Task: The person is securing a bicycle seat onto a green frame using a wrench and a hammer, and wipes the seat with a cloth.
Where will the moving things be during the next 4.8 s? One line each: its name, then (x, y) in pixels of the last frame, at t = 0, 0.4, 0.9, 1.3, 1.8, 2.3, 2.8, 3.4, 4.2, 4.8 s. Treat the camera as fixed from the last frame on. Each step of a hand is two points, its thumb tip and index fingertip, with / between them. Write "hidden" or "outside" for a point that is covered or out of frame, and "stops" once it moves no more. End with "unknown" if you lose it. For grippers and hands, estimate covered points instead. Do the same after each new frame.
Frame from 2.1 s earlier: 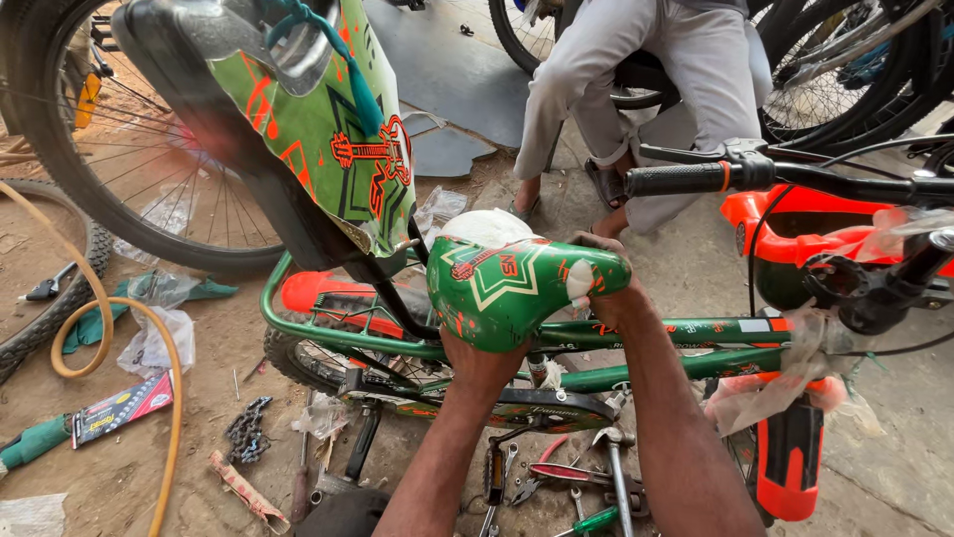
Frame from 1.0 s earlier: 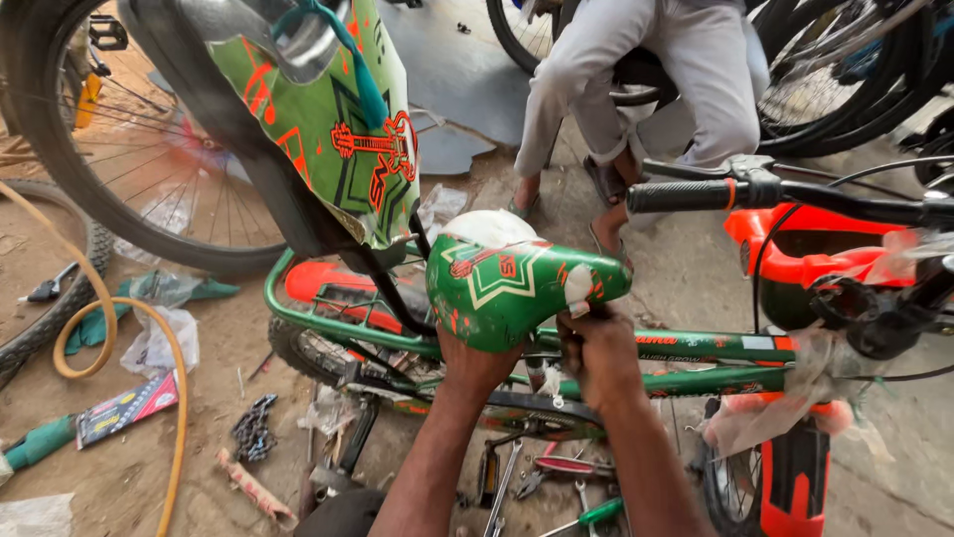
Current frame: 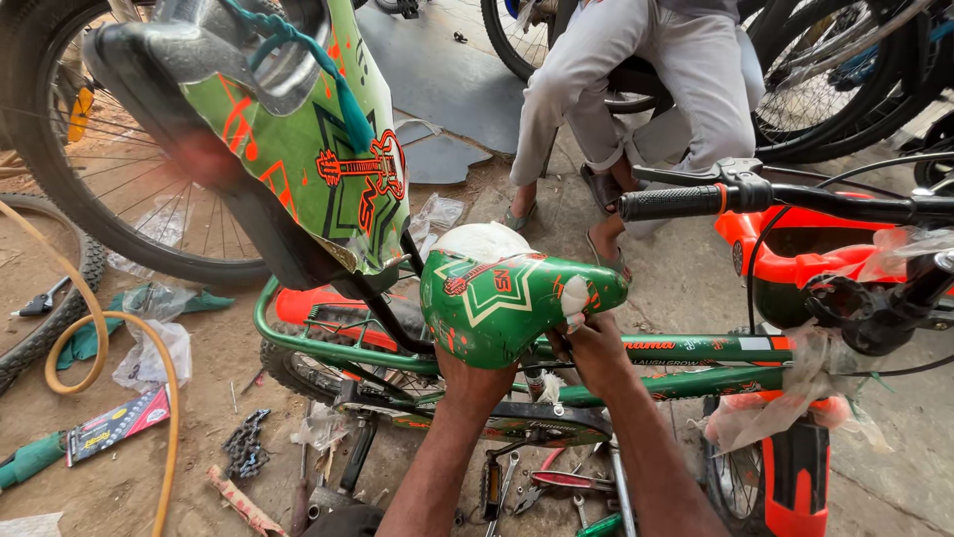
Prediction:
small silver wrench: hidden (534, 355) (540, 352) (546, 350) (552, 347) (540, 359) (529, 371) hidden hidden (533, 357)
right hand: (551, 312)/(551, 319) (549, 344)/(545, 352) (557, 298)/(550, 286) (547, 325)/(541, 329) (557, 342)/(550, 335) (565, 310)/(564, 299) (541, 368)/(536, 344) (559, 314)/(558, 302) (546, 321)/(533, 315) (558, 362)/(549, 341)

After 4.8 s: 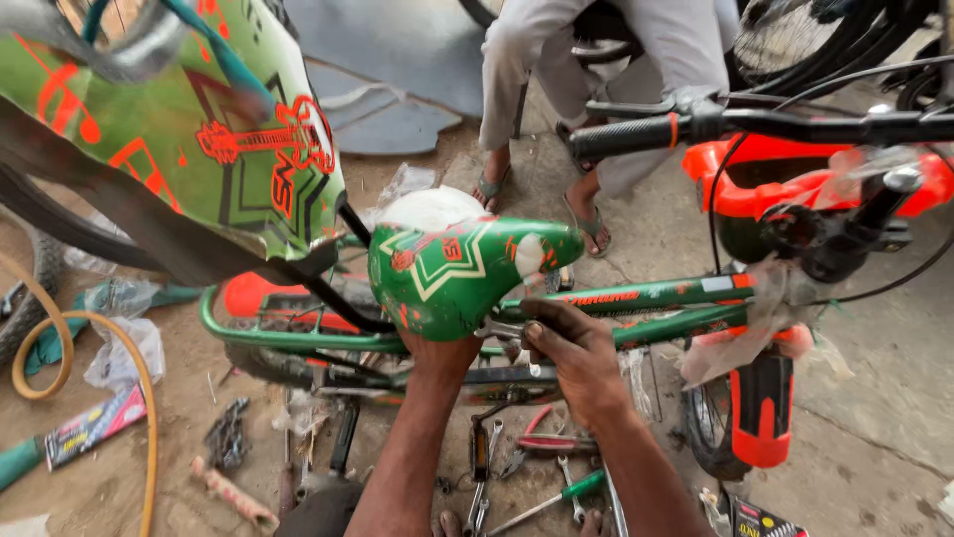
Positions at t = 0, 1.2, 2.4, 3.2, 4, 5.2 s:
left hand: (479, 288)/(480, 264) (487, 288)/(483, 256) (494, 287)/(488, 259) (495, 292)/(482, 263) (498, 285)/(482, 254) (501, 292)/(487, 266)
right hand: (531, 334)/(522, 314) (528, 260)/(530, 248) (537, 289)/(532, 290) (545, 241)/(534, 236) (528, 298)/(527, 303) (529, 326)/(513, 326)

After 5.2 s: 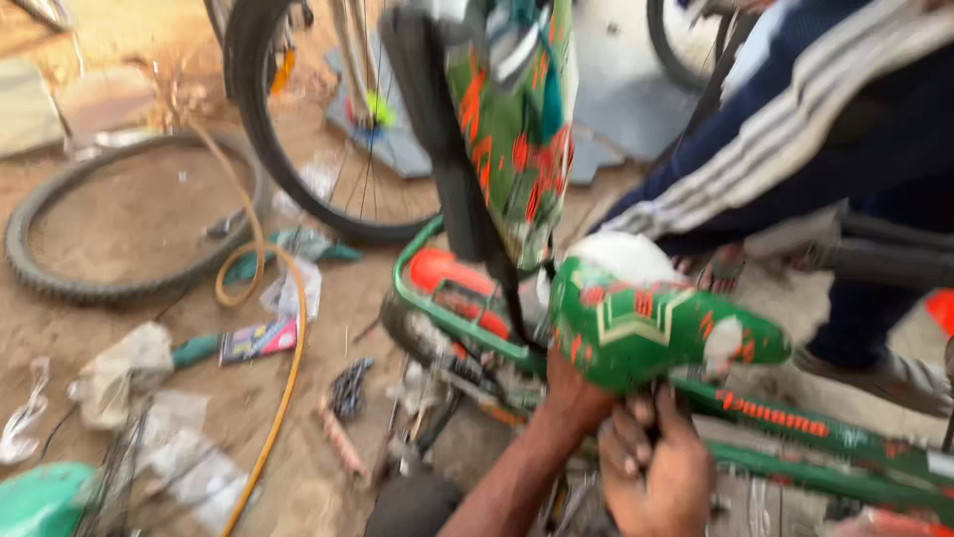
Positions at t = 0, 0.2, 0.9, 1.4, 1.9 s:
small silver wrench: hidden (663, 402) (672, 382) (649, 387) (645, 503)
left hand: (658, 350)/(649, 319) (668, 354)/(665, 307) (666, 346)/(669, 306) (648, 350)/(661, 314) (739, 415)/(721, 327)
right hand: (671, 393)/(654, 387) (681, 388)/(673, 381) (675, 393)/(681, 382) (665, 398)/(660, 382) outside/(661, 526)

